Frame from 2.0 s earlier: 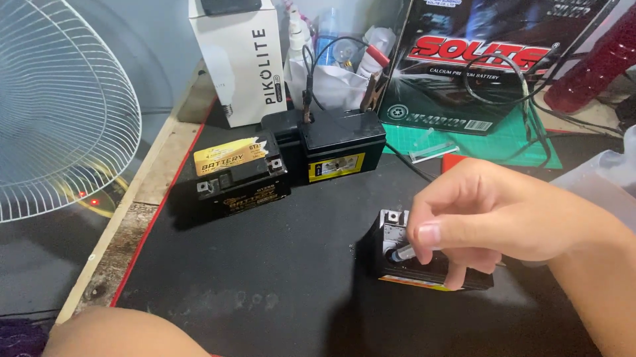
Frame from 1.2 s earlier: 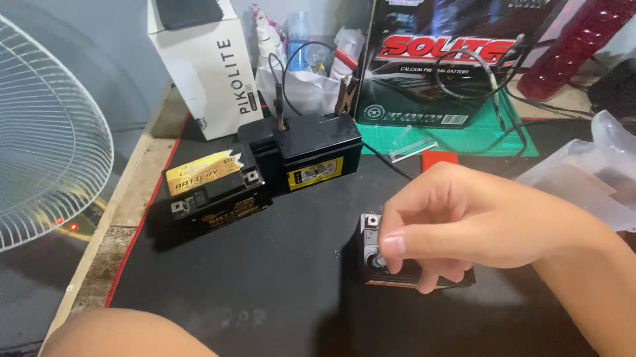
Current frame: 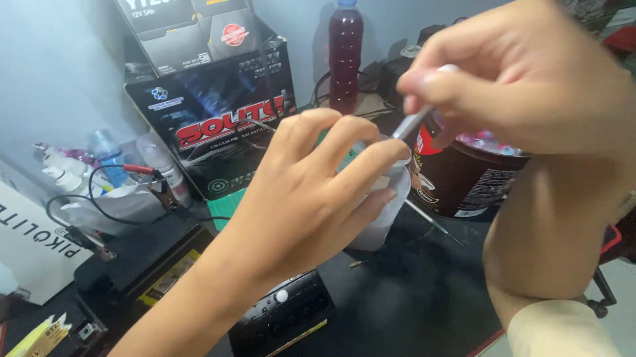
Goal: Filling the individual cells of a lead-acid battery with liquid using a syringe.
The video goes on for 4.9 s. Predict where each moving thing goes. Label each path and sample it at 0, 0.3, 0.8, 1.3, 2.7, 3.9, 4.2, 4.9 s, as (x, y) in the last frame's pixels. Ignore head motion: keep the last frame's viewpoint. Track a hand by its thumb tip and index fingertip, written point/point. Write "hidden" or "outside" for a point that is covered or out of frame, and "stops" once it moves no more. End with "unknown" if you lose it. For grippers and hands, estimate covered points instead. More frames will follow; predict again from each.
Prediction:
clear plastic syringe with blue needle hub: (410, 123) (376, 167) (378, 174) (373, 167) (363, 177) (367, 159) (367, 155) (368, 152)
left hand: (385, 176)/(397, 155) (375, 203)/(380, 162) (372, 210)/(383, 149) (373, 222)/(377, 145) (381, 210)/(376, 155) (378, 212)/(375, 159) stops
right hand: (415, 81)/(412, 114) (362, 144)/(403, 176) (369, 133)/(377, 145) (377, 126)/(381, 133) (372, 139)/(383, 145) (366, 128)/(370, 129) (366, 123)/(371, 124) (367, 117)/(374, 120)

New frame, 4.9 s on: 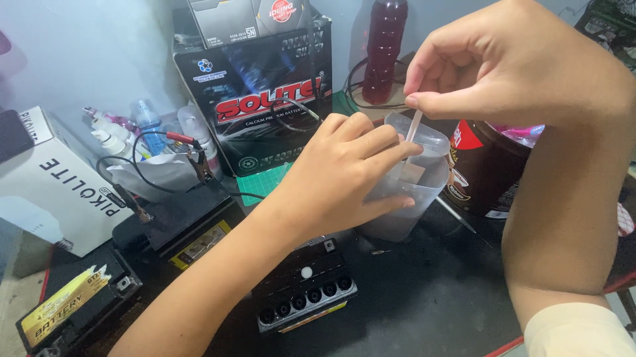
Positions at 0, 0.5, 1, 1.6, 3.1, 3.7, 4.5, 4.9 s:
clear plastic syringe with blue needle hub: (409, 140) (409, 135) (409, 135) (409, 137) (408, 138) (420, 157) (482, 189) (484, 196)
left hand: (411, 203)/(414, 149) (415, 211)/(415, 144) (414, 211)/(414, 144) (415, 212)/(415, 144) (398, 157)/(395, 155) (389, 152)/(387, 158) (359, 176)/(354, 168) (363, 175)/(356, 167)
right hand: (414, 103)/(421, 107) (414, 97)/(420, 104) (414, 99)/(422, 106) (415, 98)/(425, 100) (417, 102)/(396, 118) (480, 145)/(417, 163) (569, 186)/(491, 186) (591, 244)/(487, 197)

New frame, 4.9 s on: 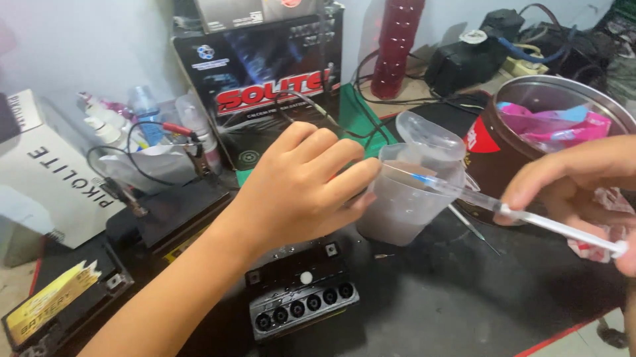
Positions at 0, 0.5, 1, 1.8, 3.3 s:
clear plastic syringe with blue needle hub: (502, 208) (495, 214) (558, 132) (293, 242) (242, 289)
left hand: (370, 179)/(364, 171) (389, 187)/(369, 164) (373, 204)/(330, 198) outside/(252, 265) (270, 349)/(255, 267)
right hand: (626, 273)/(504, 209) (613, 289)/(505, 216) outside/(553, 103) (284, 140)/(294, 251) (235, 235)/(245, 317)

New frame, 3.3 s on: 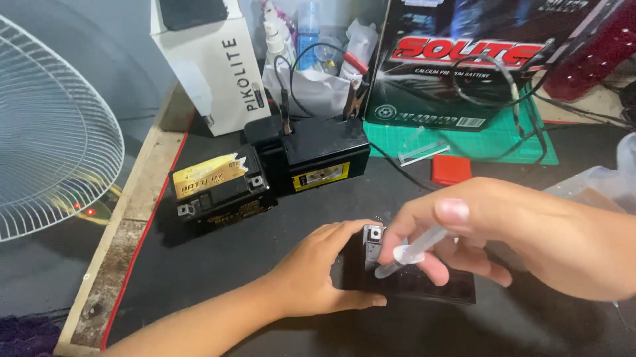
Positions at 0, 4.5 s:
clear plastic syringe with blue needle hub: (409, 253) (403, 274)
left hand: (380, 304)/(376, 224) (385, 298)/(385, 275)

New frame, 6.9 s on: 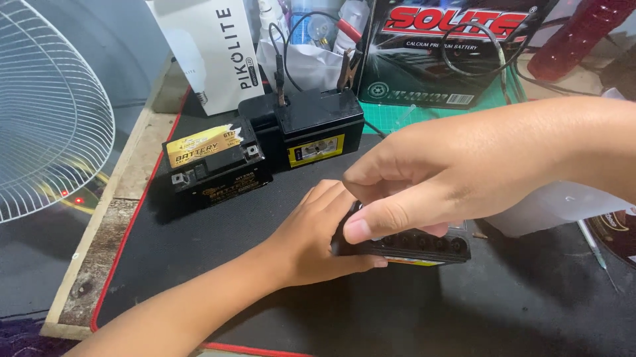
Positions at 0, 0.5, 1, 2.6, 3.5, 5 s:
clear plastic syringe with blue needle hub: hidden hidden hidden outside (628, 151) outside
left hand: (381, 260)/(377, 200) (381, 262)/(375, 203) (380, 262)/(377, 201) outside outside (605, 222)/outside
right hand: (351, 233)/(399, 242) (351, 246)/(407, 236) (345, 246)/(409, 218) outside outside outside/(626, 112)

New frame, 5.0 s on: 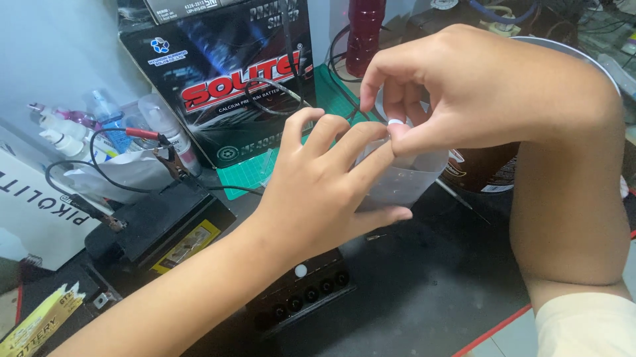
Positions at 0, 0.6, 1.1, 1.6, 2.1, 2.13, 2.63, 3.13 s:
left hand: (412, 208)/(395, 144) (421, 222)/(399, 136) (421, 230)/(400, 140) (423, 232)/(402, 142) (420, 230)/(397, 142) (419, 231)/(397, 142) (414, 231)/(388, 146) (415, 232)/(384, 150)
right hand: (397, 144)/(375, 119) (404, 122)/(380, 104) (408, 119)/(380, 93) (417, 109)/(387, 76) (420, 98)/(420, 91) (418, 98)/(418, 95) (417, 82)/(423, 74) (406, 91)/(404, 28)

